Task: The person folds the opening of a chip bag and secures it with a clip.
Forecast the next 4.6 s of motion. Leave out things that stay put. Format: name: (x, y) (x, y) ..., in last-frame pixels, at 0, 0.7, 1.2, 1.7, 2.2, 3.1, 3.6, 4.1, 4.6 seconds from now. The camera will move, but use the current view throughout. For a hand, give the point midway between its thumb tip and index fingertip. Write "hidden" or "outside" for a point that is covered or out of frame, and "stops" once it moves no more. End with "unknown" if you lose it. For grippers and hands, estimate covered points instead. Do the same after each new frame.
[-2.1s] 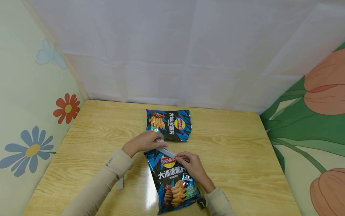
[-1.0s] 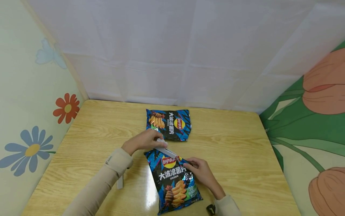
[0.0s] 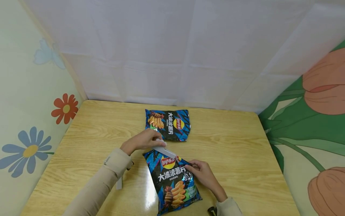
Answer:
blue and black chip bag: (172, 181) (171, 181) (171, 181) (171, 181) (171, 182) (172, 181) (174, 179) (181, 174) (188, 168)
white plastic bag clip: (161, 148) (166, 152) (171, 154) (172, 155) (174, 157) (174, 157) (176, 155) (182, 151) (191, 148)
left hand: (167, 147) (175, 149) (179, 152) (181, 152) (182, 154) (184, 154) (181, 147) (173, 134) (168, 129)
right hand: (190, 166) (190, 166) (189, 166) (191, 166) (189, 166) (189, 164) (191, 164) (198, 161) (206, 157)

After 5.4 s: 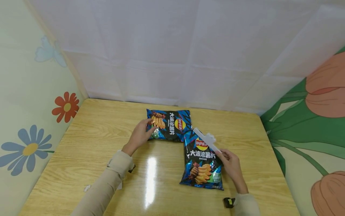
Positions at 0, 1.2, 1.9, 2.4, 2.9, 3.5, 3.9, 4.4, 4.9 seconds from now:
blue and black chip bag: (202, 160) (214, 151) (217, 150) stops
white plastic bag clip: (208, 142) (222, 135) stops
left hand: (160, 124) (153, 119) (155, 119) (155, 121) (154, 122) (153, 124) (153, 125) (153, 129) (154, 130)
right hand: (223, 152) (235, 146) (238, 145) (238, 146) (239, 146) (239, 146) (241, 145) (230, 143) (218, 141)

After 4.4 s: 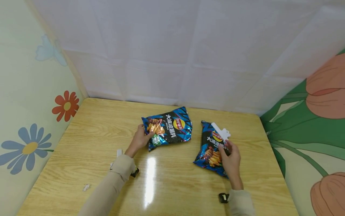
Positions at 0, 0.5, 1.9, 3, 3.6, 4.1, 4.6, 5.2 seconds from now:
blue and black chip bag: (168, 128) (168, 128) (168, 131) (169, 131) (169, 132) (169, 132) (169, 133) (169, 136)
left hand: (153, 128) (154, 130) (154, 133) (155, 136) (154, 129) (159, 124) (160, 125) (159, 134)
right hand: (229, 143) (217, 141) (190, 144) (189, 144) (188, 144) (188, 145) (189, 144) (191, 142)

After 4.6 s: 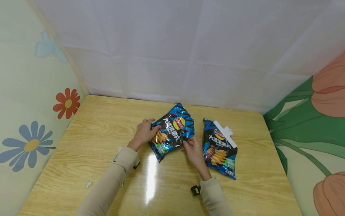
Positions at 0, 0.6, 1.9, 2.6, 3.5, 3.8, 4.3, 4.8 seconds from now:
blue and black chip bag: (171, 131) (171, 135) (168, 144) (171, 153) (171, 155) stops
left hand: (162, 123) (161, 132) (161, 139) (165, 144) (161, 133) (160, 130) (162, 125) (165, 125)

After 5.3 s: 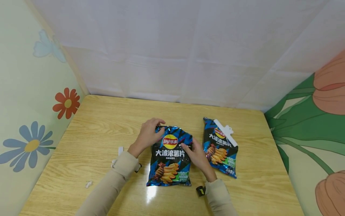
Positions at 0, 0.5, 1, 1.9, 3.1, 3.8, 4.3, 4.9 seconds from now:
left hand: (170, 126) (173, 128) (177, 129) (177, 131) (175, 134) stops

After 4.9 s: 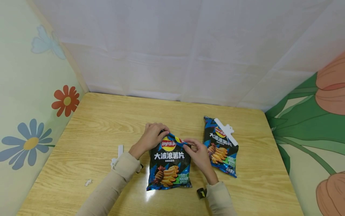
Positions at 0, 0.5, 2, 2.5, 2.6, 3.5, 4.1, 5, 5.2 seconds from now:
left hand: (175, 133) (176, 134) (172, 134) (165, 132) (163, 132) (150, 138) (142, 146) (133, 152) (130, 153)
right hand: (188, 143) (184, 141) (181, 143) stops

